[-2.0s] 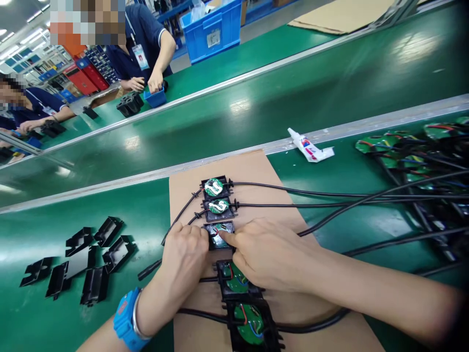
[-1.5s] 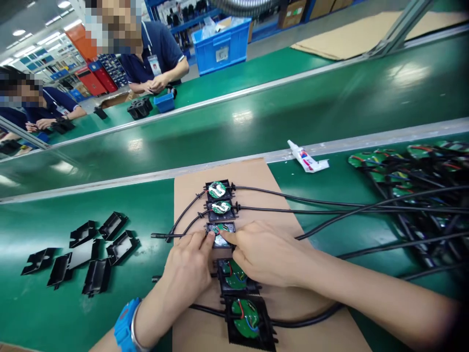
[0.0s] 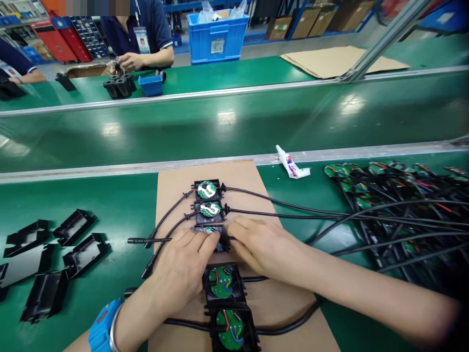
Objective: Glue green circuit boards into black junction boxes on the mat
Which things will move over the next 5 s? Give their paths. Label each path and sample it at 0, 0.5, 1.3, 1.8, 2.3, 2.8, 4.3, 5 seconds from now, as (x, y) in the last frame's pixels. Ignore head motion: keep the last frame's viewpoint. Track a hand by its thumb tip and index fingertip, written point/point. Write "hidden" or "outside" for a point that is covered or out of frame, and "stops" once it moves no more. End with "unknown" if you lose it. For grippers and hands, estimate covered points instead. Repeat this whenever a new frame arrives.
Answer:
junction box with wired circuit board: (213, 237) (213, 236) (214, 242) (214, 253) stops
left hand: (196, 256)/(218, 236) (199, 254)/(220, 240) (202, 262)/(222, 241) (183, 216)/(187, 211) (193, 215)/(197, 209) (192, 217)/(195, 209) (202, 226)/(212, 226) (201, 234)/(221, 218)
right hand: (236, 238)/(235, 241) (237, 242)/(233, 244) (236, 246)/(234, 249) (244, 217)/(234, 217) (232, 221)/(228, 221) (220, 225)/(218, 223) (240, 225)/(236, 225) (235, 216)/(229, 221)

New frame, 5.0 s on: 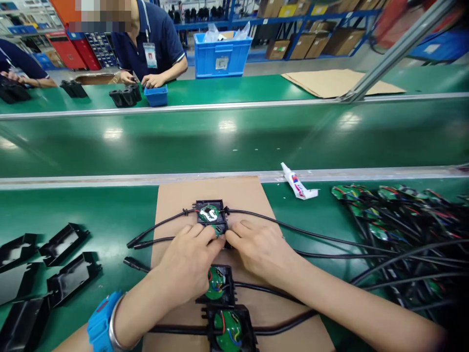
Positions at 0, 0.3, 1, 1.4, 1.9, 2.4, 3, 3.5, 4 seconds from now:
junction box with wired circuit board: (216, 235) (219, 235) (214, 249) stops
left hand: (201, 258)/(224, 241) (199, 257)/(224, 237) (189, 226)/(200, 213) (183, 206)/(188, 205) (196, 210)/(194, 217) (191, 213)/(194, 215) (193, 206)/(190, 221) (190, 207)/(185, 215) (184, 217)/(195, 208)
right hand: (238, 238)/(232, 244) (238, 234)/(237, 240) (239, 219)/(231, 216) (241, 217)/(242, 224) (234, 221)/(238, 234) (226, 223)/(212, 219) (225, 222)/(212, 219) (226, 223)/(221, 226) (226, 225)/(221, 226)

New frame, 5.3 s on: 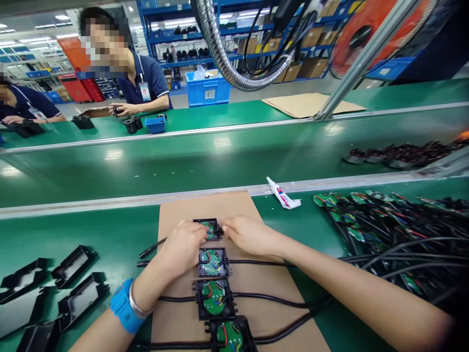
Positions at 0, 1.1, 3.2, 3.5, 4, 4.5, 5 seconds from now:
junction box with wired circuit board: (207, 229) (211, 230) (208, 237) (194, 226) (164, 179) (154, 151) (100, 168)
junction box with wired circuit board: (213, 262) (213, 262) (215, 265) (204, 236) (172, 191) hidden hidden
junction box with wired circuit board: (214, 297) (214, 297) (200, 287) (211, 243) (172, 196) hidden hidden
bunch of wired junction boxes: (230, 335) (230, 335) outside (221, 270) (176, 204) (163, 163) (102, 183)
set of black plastic boxes: (70, 313) (70, 313) (70, 313) (70, 313) (70, 313) (70, 313) (63, 293)
left hand: (202, 238)/(209, 239) (199, 240)/(214, 233) (170, 325)/(181, 293) (175, 256)/(178, 229) (132, 192)/(136, 193) (133, 171)/(130, 163) outside/(24, 314)
right hand: (225, 227)/(228, 238) (223, 232)/(223, 233) (306, 341)/(274, 289) (273, 269)/(259, 231) (309, 175)/(297, 164) (242, 128)/(242, 124) (70, 296)/(70, 278)

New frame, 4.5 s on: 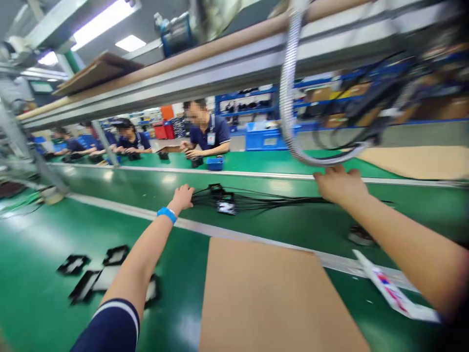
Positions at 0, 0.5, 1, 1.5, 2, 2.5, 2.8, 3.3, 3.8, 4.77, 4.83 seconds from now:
junction box with wired circuit board: (215, 189) (178, 194) (178, 194) (178, 194) (178, 194) (178, 194) (178, 194) hidden hidden hidden hidden
bunch of wired junction boxes: (223, 200) (169, 212) stops
set of black plastic boxes: (150, 290) (138, 279) (112, 277) (154, 311) (163, 312) outside outside outside stops
black plastic box: hidden (127, 305) (134, 318) (129, 320) (129, 276) (197, 265) (273, 304) (255, 275) (266, 285) (262, 280) (262, 280)
left hand: (195, 200)/(194, 193) (103, 313)/(112, 283) (105, 332)/(120, 315) outside/(115, 335) (120, 272)/(121, 259) (190, 268)/(190, 260) (284, 309)/(280, 295) (269, 306)/(268, 287) (303, 317)/(294, 294) unknown
right hand: (313, 185)/(313, 181) (137, 287)/(138, 272) (110, 290)/(116, 278) (144, 305)/(156, 313) (164, 330)/(153, 295) outside outside outside unknown

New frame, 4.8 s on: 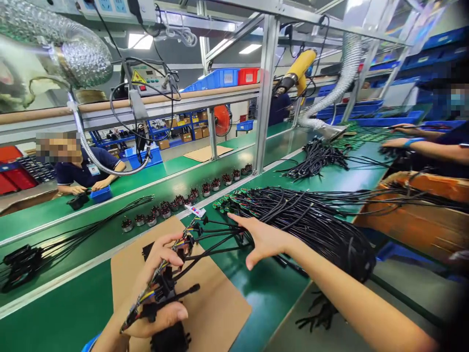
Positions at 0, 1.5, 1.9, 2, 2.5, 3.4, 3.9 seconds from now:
green circuit board with cables: (196, 225) (114, 245) (139, 260) (155, 263) (153, 254) (153, 248) (153, 248)
green circuit board with cables: (180, 247) (112, 277) (144, 280) (160, 282) (159, 275) (157, 276) (155, 261)
green circuit board with cables: (161, 271) (110, 313) (151, 305) (166, 305) (162, 297) stops
green circuit board with cables: (147, 294) outside (161, 335) (173, 330) (167, 317) stops
green circuit board with cables: (130, 318) hidden outside outside hidden hidden hidden
left hand: (183, 306)/(179, 263) (90, 351)/(94, 299) outside/(122, 311) (141, 331)/(136, 308) (133, 269)/(132, 284) (141, 284)/(143, 286) (137, 274)/(136, 277)

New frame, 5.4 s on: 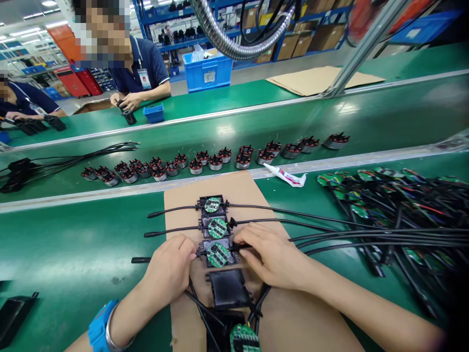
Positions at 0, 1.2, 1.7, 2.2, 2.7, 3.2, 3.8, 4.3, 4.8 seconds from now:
white glue tube: (286, 176) (286, 176) (286, 176) (286, 176) (286, 176) (286, 176) (277, 182) (210, 206) (211, 217)
green circuit board with cables: (244, 339) (230, 298) (223, 291) stops
green circuit board with cables: hidden outside outside outside (223, 334) outside (224, 339) stops
left hand: (190, 252)/(193, 258) (194, 288)/(189, 298) (187, 287)/(185, 297) (174, 345)/(185, 345) (154, 342)/(158, 342) (182, 338)/(188, 347) (226, 234)/(227, 222) (217, 215)/(219, 218) (215, 222)/(214, 232)
right hand: (245, 250)/(236, 246) (253, 288)/(243, 278) (246, 279)/(253, 278) (277, 323)/(277, 341) (267, 321)/(276, 336) (274, 328)/(271, 324) (262, 178)/(268, 186) (215, 213)/(214, 198) (213, 223)/(223, 237)

